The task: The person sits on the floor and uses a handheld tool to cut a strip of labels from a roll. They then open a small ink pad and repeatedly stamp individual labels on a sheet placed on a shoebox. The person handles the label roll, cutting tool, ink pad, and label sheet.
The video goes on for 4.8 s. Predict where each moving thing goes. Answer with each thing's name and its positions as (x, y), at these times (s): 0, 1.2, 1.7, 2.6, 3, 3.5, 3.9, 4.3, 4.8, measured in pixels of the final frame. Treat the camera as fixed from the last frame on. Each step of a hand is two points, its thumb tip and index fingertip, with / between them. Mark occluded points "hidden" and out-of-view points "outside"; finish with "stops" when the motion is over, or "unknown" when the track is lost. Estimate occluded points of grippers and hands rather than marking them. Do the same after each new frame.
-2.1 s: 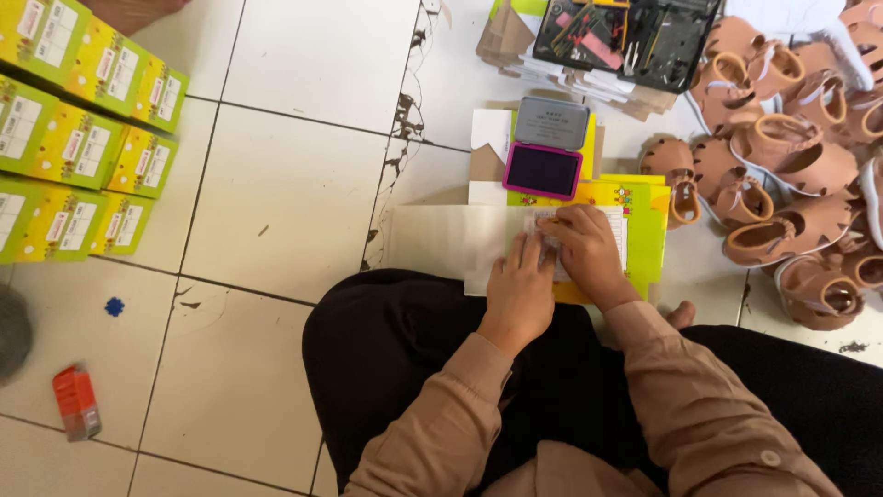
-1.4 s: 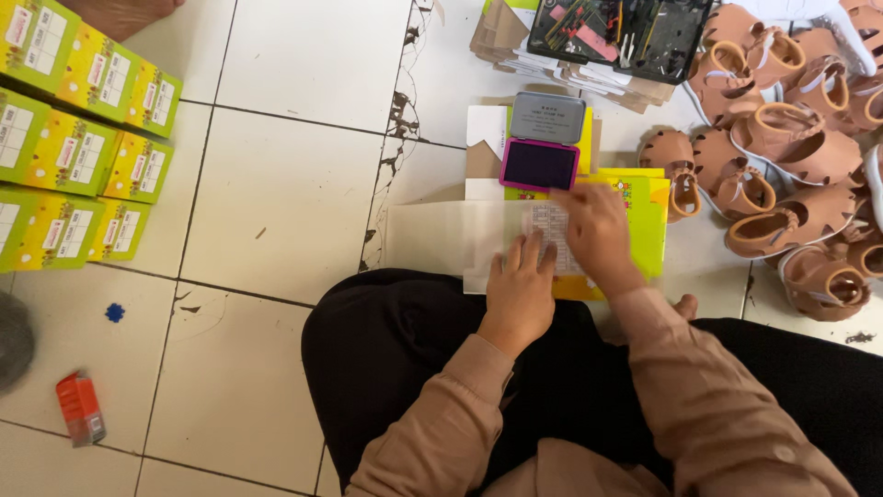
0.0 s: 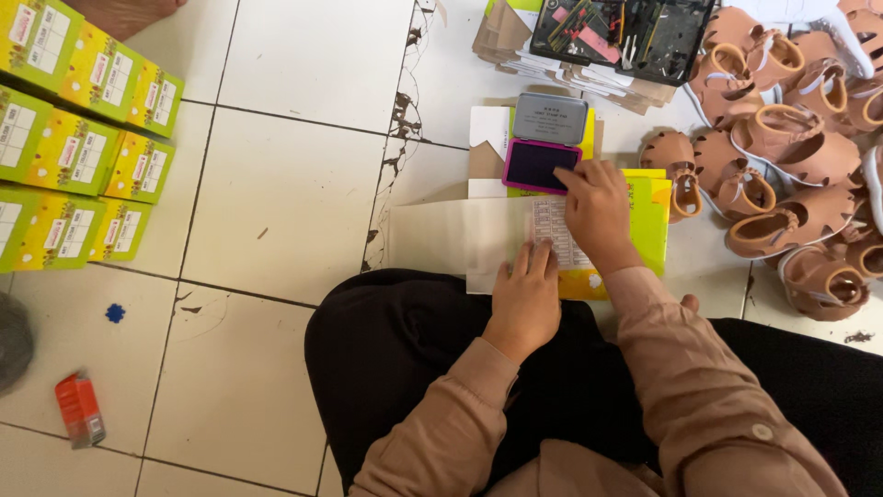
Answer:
small wooden stamp: (564, 173) (566, 179) (563, 173) (551, 233) (565, 176) (561, 214) (552, 241) (549, 240) (560, 164)
left hand: (551, 289)/(550, 252) (553, 298)/(550, 255) (552, 295)/(549, 255) (554, 300)/(549, 269) (553, 299)/(549, 267) (549, 298)/(547, 263) (550, 304)/(547, 271) stops
right hand: (572, 187)/(556, 171) (580, 198)/(566, 183) (574, 189)/(558, 173) (558, 247)/(543, 235) (574, 188)/(558, 173) (572, 224)/(554, 210) (559, 254)/(547, 241) (559, 251)/(545, 238) (568, 182)/(551, 169)

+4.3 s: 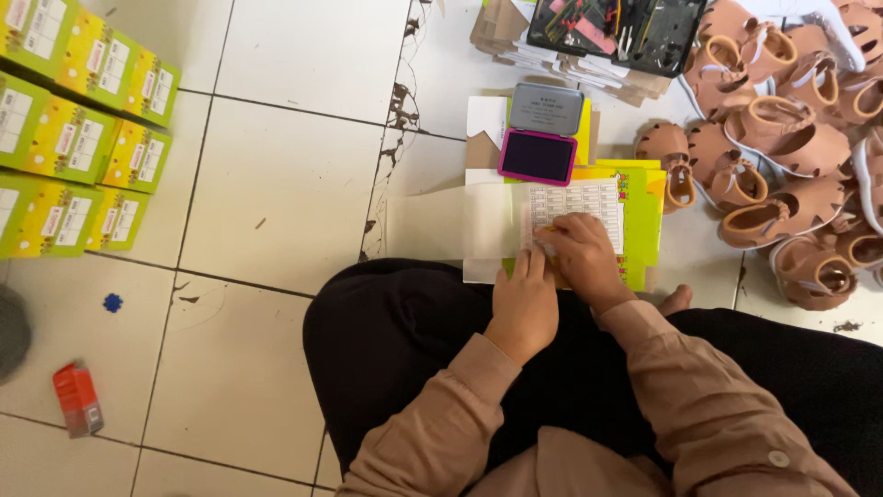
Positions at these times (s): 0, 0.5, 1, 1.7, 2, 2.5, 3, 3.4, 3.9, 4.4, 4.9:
small wooden stamp: (545, 231) (556, 155) (552, 242) (548, 237) (559, 171) (556, 214) (551, 244) (547, 244) (588, 205) (553, 150) (550, 200)
left hand: (548, 294)/(544, 269) (546, 299)/(543, 264) (546, 298)/(541, 268) (541, 298)/(535, 279) (536, 297)/(532, 281) (521, 251)/(523, 227) (519, 240)/(505, 214) (521, 239)/(502, 217) (509, 241)/(496, 203) (501, 235)/(489, 203) (510, 230)/(493, 211)
right hand: (555, 241)/(541, 228) (564, 172)/(547, 159) (564, 250)/(547, 239) (561, 251)/(544, 239) (569, 184)/(552, 168) (568, 227)/(549, 212) (563, 253)/(545, 244) (555, 256)/(540, 244) (599, 213)/(591, 194) (560, 170)/(547, 156) (563, 211)/(544, 199)

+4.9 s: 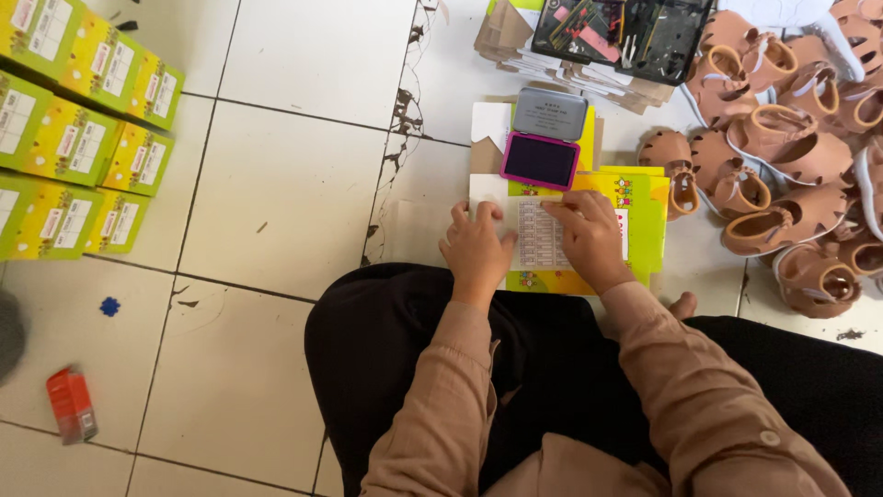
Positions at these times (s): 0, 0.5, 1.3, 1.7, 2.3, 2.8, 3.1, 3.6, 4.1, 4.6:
small wooden stamp: (555, 206) (549, 204) (557, 163) (552, 211) (557, 197) (557, 162) (554, 216) (550, 219) (559, 162) (553, 221)
right hand: (567, 217)/(548, 205) (562, 214)/(544, 204) (567, 177)/(551, 160) (566, 221)/(548, 211) (571, 208)/(552, 195) (567, 177)/(551, 161) (569, 229)/(547, 216) (564, 233)/(544, 220) (568, 179)/(552, 165) (570, 232)/(548, 221)

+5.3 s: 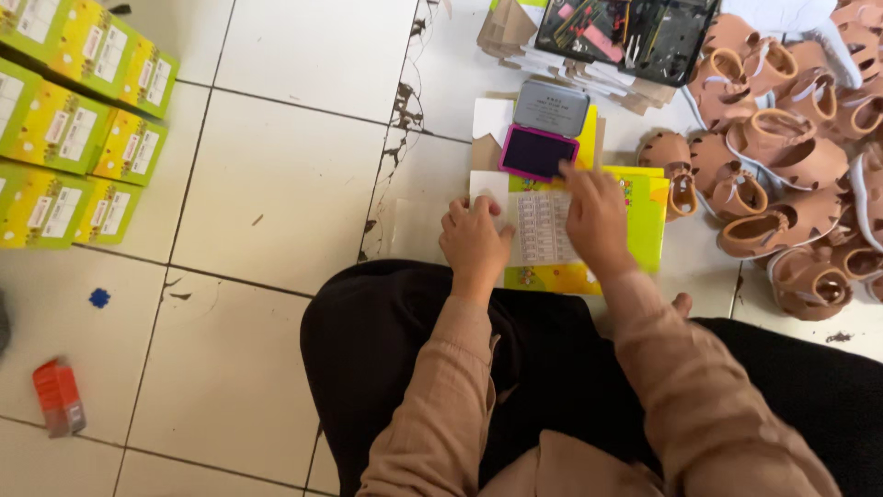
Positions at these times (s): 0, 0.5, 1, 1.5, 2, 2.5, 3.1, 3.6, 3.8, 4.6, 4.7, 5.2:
small wooden stamp: (566, 168) (554, 160) (552, 231) (563, 180) (556, 166) (552, 238) (550, 238) (554, 162) (554, 175) (544, 240) (551, 221) (557, 163)
right hand: (575, 197)/(558, 181) (567, 182)/(551, 166) (567, 243)/(547, 231) (573, 205)/(557, 191) (564, 181)/(549, 165) (565, 251)/(548, 239) (563, 247)/(547, 234) (564, 177)/(548, 159) (567, 195)/(550, 179) (558, 252)/(540, 239) (567, 235)/(549, 222) (565, 177)/(550, 158)

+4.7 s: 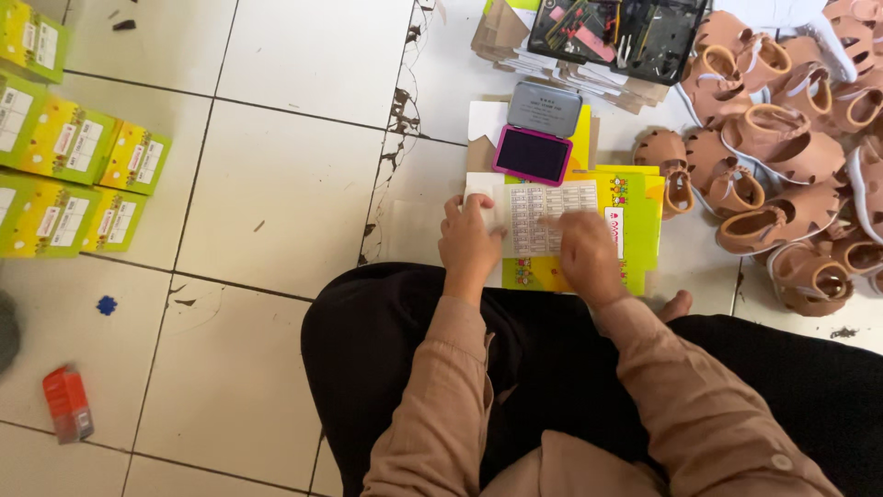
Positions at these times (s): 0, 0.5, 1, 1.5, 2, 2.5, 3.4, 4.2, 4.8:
small wooden stamp: (548, 221) (552, 163) (547, 245) (543, 248) (556, 159) (558, 183) (554, 201) (556, 209) (559, 183)
left hand: (503, 230)/(487, 203) (503, 232)/(486, 205) (501, 231)/(485, 206) (501, 229)/(487, 205) (492, 240)/(479, 215) stops
right hand: (564, 235)/(545, 221) (561, 176)/(545, 159) (559, 252)/(541, 244) (553, 260)/(537, 247) (563, 175)/(549, 158) (571, 197)/(554, 183) (566, 215)/(548, 201) (569, 221)/(551, 208) (572, 197)/(554, 182)

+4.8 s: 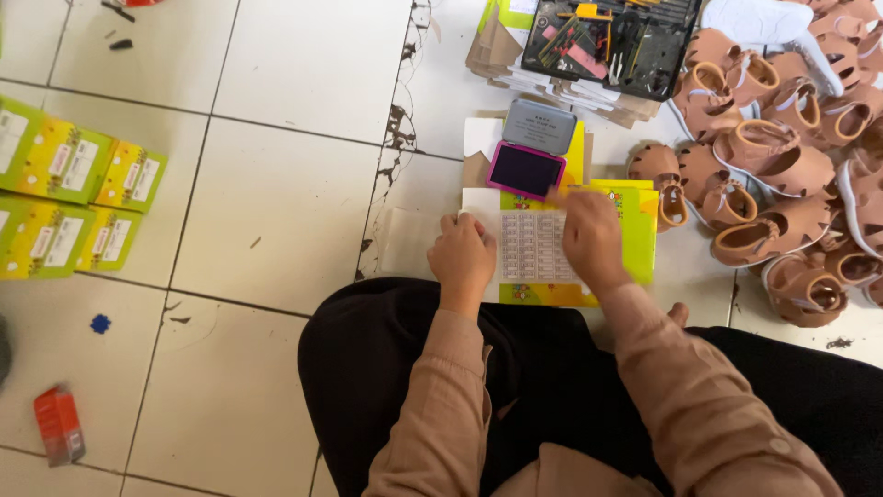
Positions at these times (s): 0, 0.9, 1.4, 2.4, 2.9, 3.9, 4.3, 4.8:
small wooden stamp: (555, 197) (551, 233) (558, 207) (551, 239) (553, 234) (552, 246) (549, 247) (544, 182)
right hand: (568, 212)/(549, 197) (565, 248)/(547, 234) (572, 221)/(558, 204) (565, 251)/(546, 238) (567, 245)/(549, 232) (565, 258)/(547, 245) (560, 257)/(543, 247) (549, 195)/(535, 182)

